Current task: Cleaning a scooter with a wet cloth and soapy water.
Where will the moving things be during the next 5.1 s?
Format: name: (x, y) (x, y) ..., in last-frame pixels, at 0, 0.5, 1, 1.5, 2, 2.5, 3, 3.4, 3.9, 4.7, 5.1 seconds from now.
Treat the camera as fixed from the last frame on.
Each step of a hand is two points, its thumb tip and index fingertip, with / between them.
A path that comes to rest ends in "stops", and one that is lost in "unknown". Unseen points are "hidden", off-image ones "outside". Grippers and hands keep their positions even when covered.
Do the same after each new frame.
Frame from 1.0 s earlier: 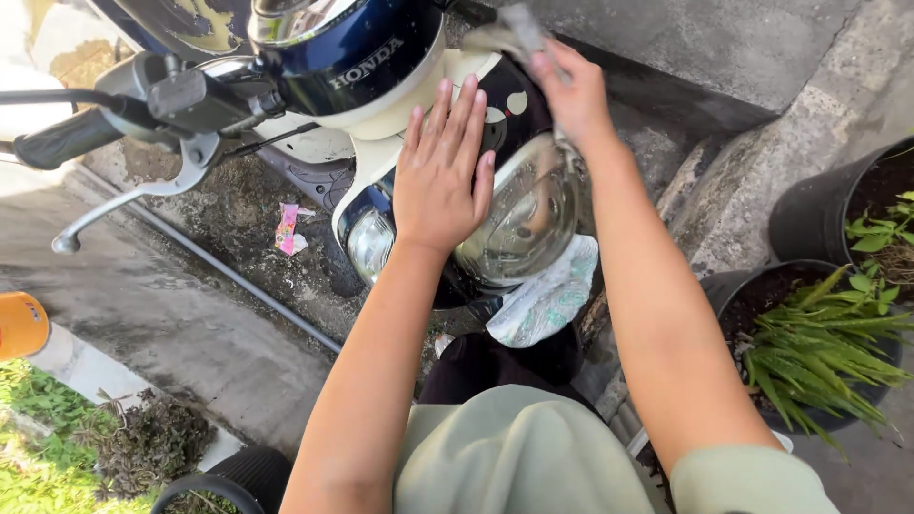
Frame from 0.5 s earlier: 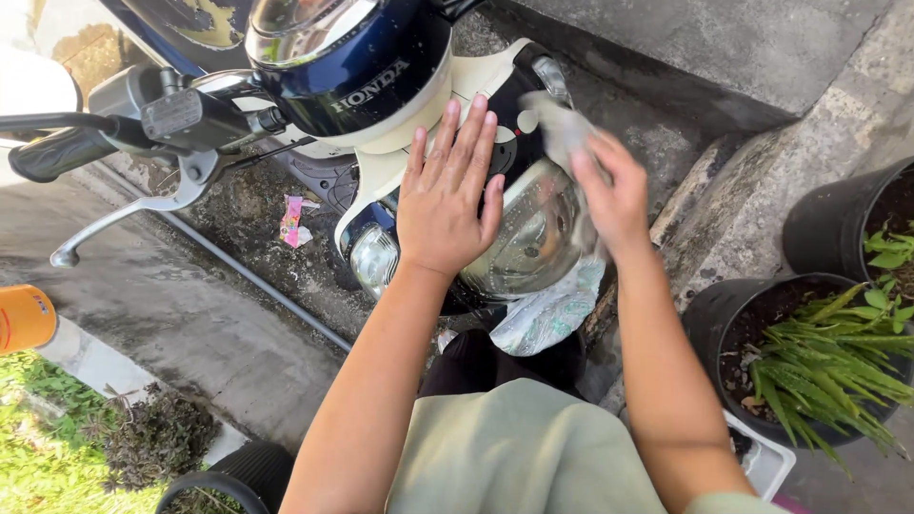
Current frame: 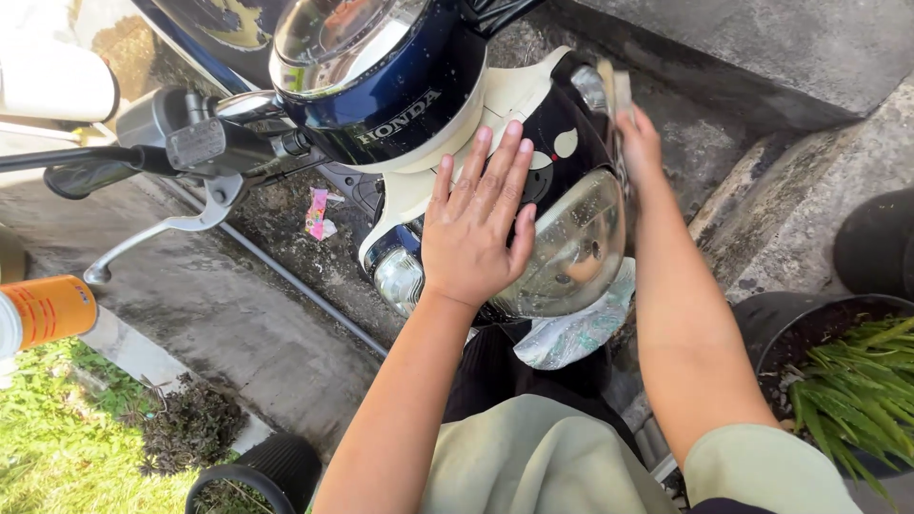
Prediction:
grey-beige cleaning cloth: (617, 97) (630, 153) (629, 224) (527, 323) (451, 380) (470, 348) (523, 322) (482, 323) (448, 327) (469, 289) (486, 265)
left hand: (526, 206)/(523, 139) (527, 202)/(532, 137) (519, 202)/(523, 138) (527, 218)/(520, 169) (450, 388)/(441, 375) (470, 362)/(464, 359) (555, 301)/(561, 291) (487, 306)/(493, 287) (454, 310)/(463, 309) (467, 284)/(462, 283) (473, 273)/(483, 262)
right hand: (620, 109)/(617, 98) (632, 186)/(629, 168) (614, 256)/(619, 237) (515, 340)/(545, 315) (488, 389)/(466, 368) (513, 349)/(497, 341) (534, 348)/(521, 335) (495, 356)/(479, 348) (451, 356)/(440, 347) (413, 355)/(402, 335) (407, 310)/(411, 299)

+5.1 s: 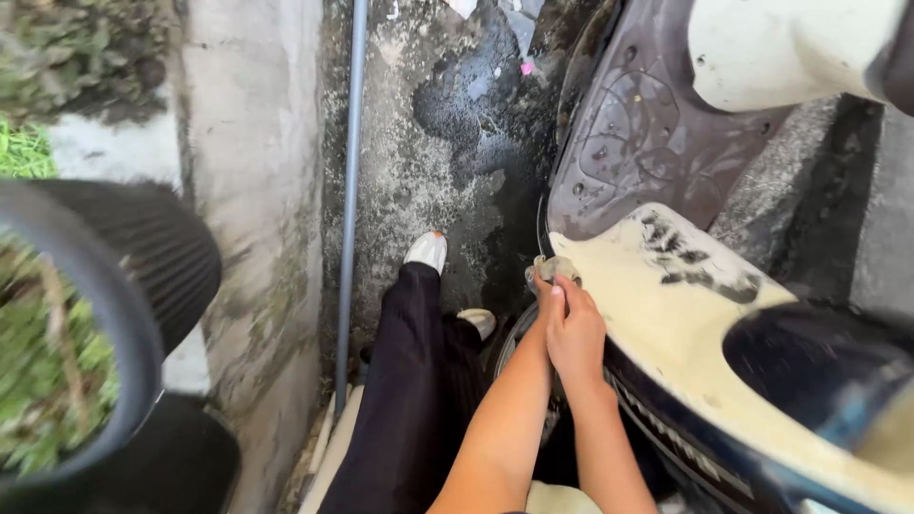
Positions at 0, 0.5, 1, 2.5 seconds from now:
grey-beige cleaning cloth: (554, 271) (548, 209) (540, 259) (606, 439)
left hand: (539, 262)/(549, 259) (539, 224)/(544, 223) (548, 238)/(550, 234) (603, 491)/(635, 466)
right hand: (556, 288)/(561, 274) (544, 226)/(545, 221) (540, 265)/(541, 257) outside

